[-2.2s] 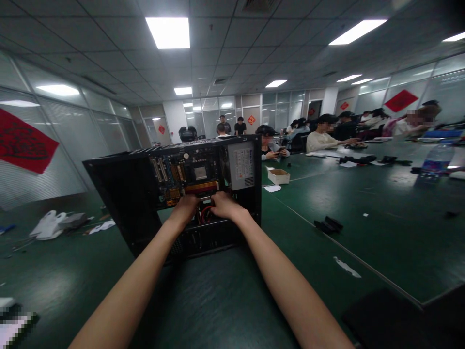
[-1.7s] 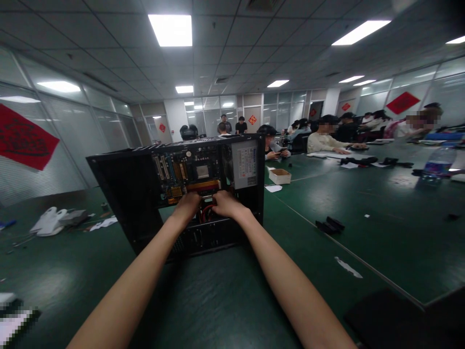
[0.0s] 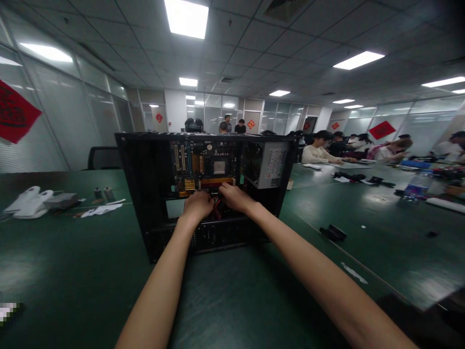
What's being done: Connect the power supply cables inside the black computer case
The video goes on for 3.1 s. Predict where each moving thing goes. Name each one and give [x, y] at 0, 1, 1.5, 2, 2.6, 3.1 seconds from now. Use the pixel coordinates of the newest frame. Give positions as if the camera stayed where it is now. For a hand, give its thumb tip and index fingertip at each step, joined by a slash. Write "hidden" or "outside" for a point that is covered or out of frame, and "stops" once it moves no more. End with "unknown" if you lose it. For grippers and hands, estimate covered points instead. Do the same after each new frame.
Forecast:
left hand: [213, 199]/[210, 203] [211, 197]/[212, 197] [213, 195]/[210, 199] [215, 194]/[210, 198] [215, 197]/[209, 204] [214, 223]/[212, 222]
right hand: [224, 196]/[220, 195] [224, 194]/[221, 193] [228, 196]/[223, 195] [228, 195]/[226, 194] [231, 195]/[234, 200] [245, 221]/[249, 219]

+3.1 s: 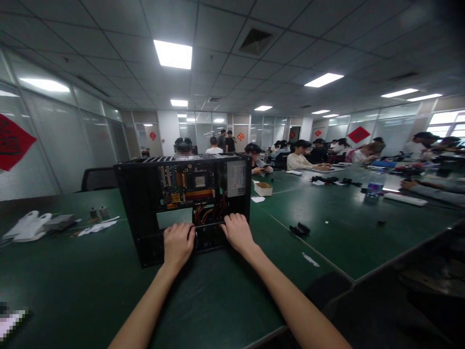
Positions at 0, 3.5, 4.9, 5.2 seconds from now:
black computer case: [189, 206] [179, 216] [183, 202] [185, 201]
right hand: [222, 226]/[226, 224] [162, 273]/[161, 265] [219, 223]/[223, 220] [218, 223]/[225, 223]

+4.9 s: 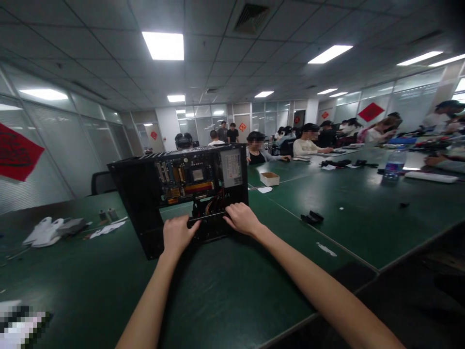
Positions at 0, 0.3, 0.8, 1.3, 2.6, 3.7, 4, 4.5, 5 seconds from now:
multicolored power cable bundle: [211, 207] [211, 207] [211, 211] [197, 211] [205, 196] [211, 200] [212, 203] [215, 203] [209, 197]
left hand: [200, 219]/[189, 223] [201, 222]/[189, 228] [201, 224]/[190, 229] [201, 225]/[191, 229] [201, 188]/[202, 194] [207, 199]/[205, 171] [208, 204]/[207, 176] [212, 203]/[212, 178] [204, 197]/[199, 175]
right hand: [225, 216]/[229, 213] [224, 216]/[232, 215] [207, 217]/[210, 210] [192, 210]/[190, 210] [200, 165]/[199, 176] [201, 160]/[192, 173] [196, 166]/[188, 171] [200, 167]/[194, 169] [194, 182]/[191, 168]

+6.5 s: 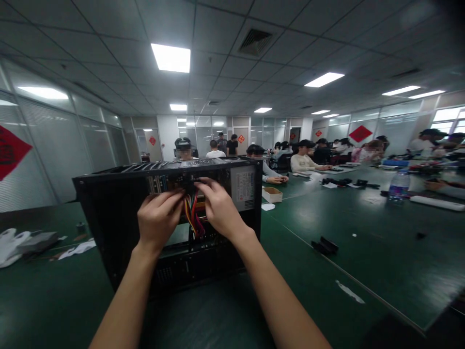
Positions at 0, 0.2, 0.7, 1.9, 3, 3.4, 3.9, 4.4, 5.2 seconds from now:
multicolored power cable bundle: [193, 210] [196, 217] [200, 230] stops
left hand: [183, 200]/[185, 194] [186, 204]/[189, 197] [192, 221]/[196, 219] [193, 221]/[195, 223] [195, 225]/[193, 233] [196, 226]/[194, 231] [192, 222]/[195, 214] [194, 221]/[196, 222] [195, 221]/[197, 222]
right hand: [205, 197]/[191, 185] [200, 205]/[190, 197] [214, 221]/[212, 219] [210, 227]/[208, 223] [205, 217]/[203, 217] [206, 217]/[203, 216] [204, 216]/[203, 216] [206, 216]/[202, 216] [211, 220]/[207, 220]

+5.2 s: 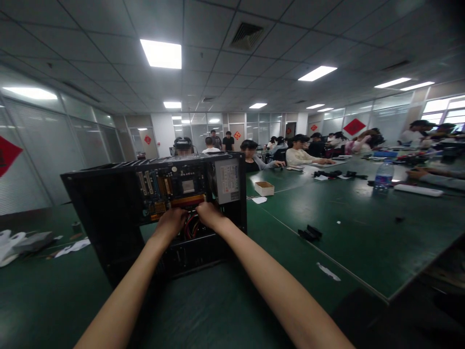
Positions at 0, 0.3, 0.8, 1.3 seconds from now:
left hand: [185, 216]/[189, 216] [186, 215]/[189, 215] [186, 215]/[188, 213] [180, 212]/[180, 212]

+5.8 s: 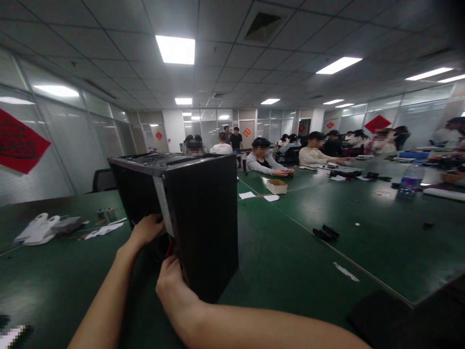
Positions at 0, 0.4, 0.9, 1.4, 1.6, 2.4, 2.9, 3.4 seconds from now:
black computer case: [177, 219] [188, 205] [192, 208] stops
multicolored power cable bundle: [170, 248] [170, 248] [170, 248] [222, 222] [208, 219] [205, 219] [207, 215] [228, 199]
left hand: [167, 219]/[167, 223] [186, 219]/[177, 231] [198, 244]/[191, 247] [200, 245]/[198, 248] [200, 247]/[198, 248] [201, 246]/[199, 247] [200, 216]/[201, 200] [216, 210]/[217, 210]
right hand: [168, 277]/[171, 268] [218, 237]/[225, 232] [236, 229]/[242, 226] [222, 218]/[226, 216] [210, 229]/[210, 229] [203, 223]/[206, 226] [199, 193]/[204, 206] [217, 169]/[227, 189]

